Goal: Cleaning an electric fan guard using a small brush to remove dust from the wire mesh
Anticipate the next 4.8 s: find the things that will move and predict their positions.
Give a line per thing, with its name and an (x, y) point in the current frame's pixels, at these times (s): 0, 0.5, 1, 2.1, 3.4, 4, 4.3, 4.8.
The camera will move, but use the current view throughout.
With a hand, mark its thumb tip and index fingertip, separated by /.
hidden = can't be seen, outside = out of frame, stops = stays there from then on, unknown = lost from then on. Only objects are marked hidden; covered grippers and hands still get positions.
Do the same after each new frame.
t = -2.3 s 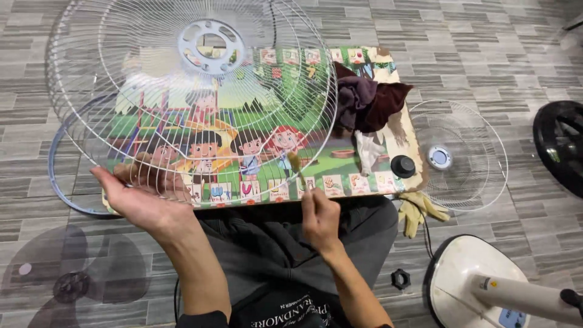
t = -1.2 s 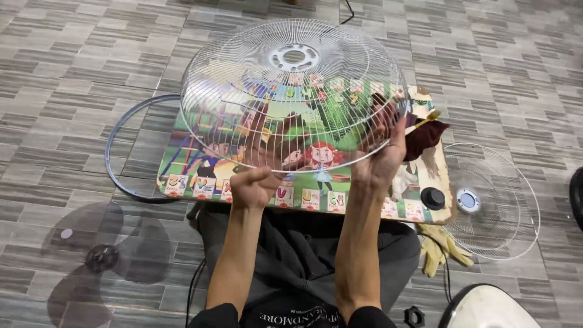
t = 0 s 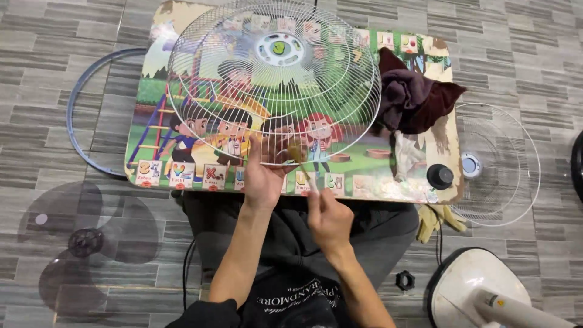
white wire rear fan guard with open hub: (274, 80) (282, 89) (285, 90) (253, 106) (260, 100) (263, 96) (261, 101) (249, 99)
small yellow brush with white handle: (306, 174) (329, 167) (347, 165) (333, 182) (330, 178) (306, 182) (299, 183) (327, 150)
left hand: (248, 139)/(280, 131) (249, 139)/(280, 134) (242, 137)/(276, 132) (210, 168)/(226, 156) (221, 145)/(232, 137) (213, 138)/(225, 132) (205, 144)/(216, 138) (193, 149)/(205, 141)
right hand: (322, 192)/(324, 202) (325, 185)/(326, 200) (333, 187)/(333, 197) (331, 196)/(333, 210) (320, 201)/(319, 212) (308, 201)/(310, 216) (304, 197)/(311, 212) (324, 181)/(328, 194)

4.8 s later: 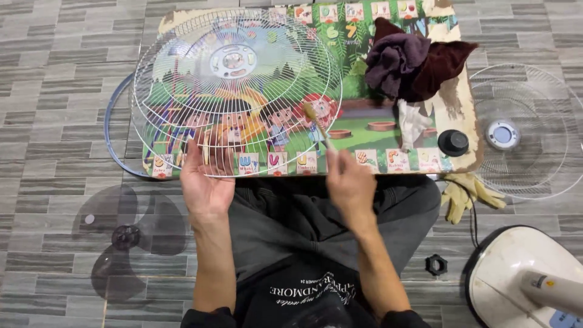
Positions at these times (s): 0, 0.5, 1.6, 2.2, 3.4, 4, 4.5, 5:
small yellow brush with white handle: (322, 132) (311, 163) (331, 133) (318, 148) (290, 167) (296, 152) (329, 134) (322, 152)
left hand: (190, 143)/(200, 135) (178, 143)/(189, 136) (174, 147)/(186, 138) (183, 143)/(197, 133) (202, 147)/(230, 131) (193, 146)/(223, 132) (197, 151)/(224, 139) (193, 151)/(219, 138)
right hand: (320, 163)/(329, 177) (316, 174)/(324, 188) (327, 164)/(333, 177) (313, 176)/(322, 189) (304, 181)/(313, 195) (304, 168)/(309, 180) (324, 161)/(327, 174) (320, 171)/(329, 183)

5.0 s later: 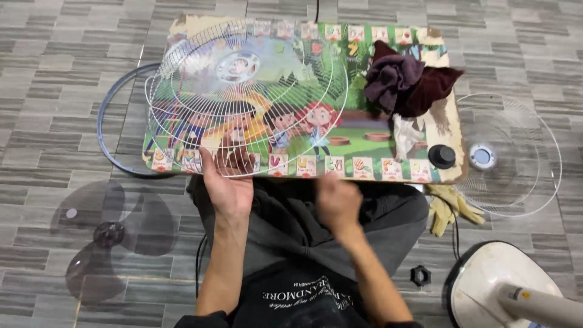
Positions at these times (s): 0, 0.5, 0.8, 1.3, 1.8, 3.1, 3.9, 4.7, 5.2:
white wire rear fan guard with open hub: (245, 97) (243, 103) (241, 102) (243, 101) (240, 103) (227, 104) (228, 108) (232, 105) (236, 108)
small yellow brush with white handle: (321, 160) (285, 194) (286, 185) (310, 172) (338, 150) (301, 169) (339, 118) (342, 135) (340, 140)
left hand: (200, 149)/(225, 139) (195, 155)/(219, 146) (190, 156)/(212, 147) (191, 156)/(215, 148) (185, 161)/(207, 153) (146, 142)/(170, 144) (138, 141)/(165, 144) (142, 136)/(166, 140) (139, 140)/(160, 141)
right hand: (319, 178)/(326, 190) (304, 192)/(308, 203) (307, 192)/(312, 205) (309, 191)/(316, 206) (333, 175)/(334, 189) (320, 173)/(329, 188) (342, 139)/(340, 161) (342, 155)/(342, 172) (340, 167)/(338, 174)

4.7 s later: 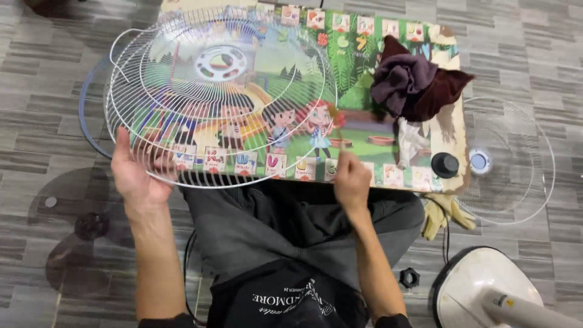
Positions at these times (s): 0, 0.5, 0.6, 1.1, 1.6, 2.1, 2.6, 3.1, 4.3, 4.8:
white wire rear fan guard with open hub: (221, 95) (226, 99) (226, 92) (226, 95) (225, 102) (228, 90) (228, 91) (236, 109) (203, 107) (216, 96)
small yellow brush with white handle: (340, 133) (338, 138) (320, 166) (308, 175) (316, 176) (328, 162) (306, 161) (368, 125) (340, 148) (286, 180)
left hand: (117, 127)/(145, 132) (114, 132)/(138, 135) (112, 131)/(131, 118) (117, 128)/(133, 120) (110, 126)/(128, 127) (130, 124)/(160, 128) (122, 122)/(151, 127) (124, 129)/(145, 137) (219, 172)/(243, 162) (219, 163)/(246, 148)
right hand: (339, 155)/(338, 172) (337, 168)/(333, 175) (317, 185)/(317, 194) (324, 187)/(325, 198) (328, 184)/(327, 201) (327, 181)/(327, 196) (319, 170)/(319, 185) (367, 145)/(358, 163) (340, 170)/(350, 185) (310, 188)/(320, 198)

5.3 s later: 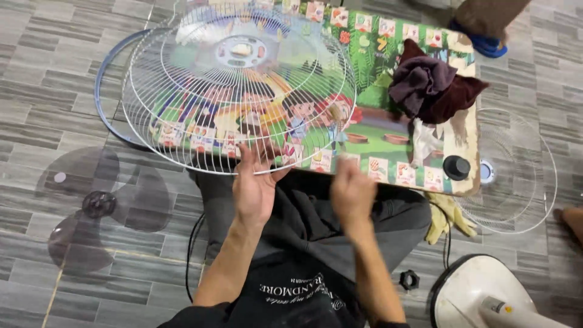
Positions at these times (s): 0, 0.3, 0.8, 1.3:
small yellow brush with white handle: (341, 138) (343, 139) (346, 146) (343, 151)

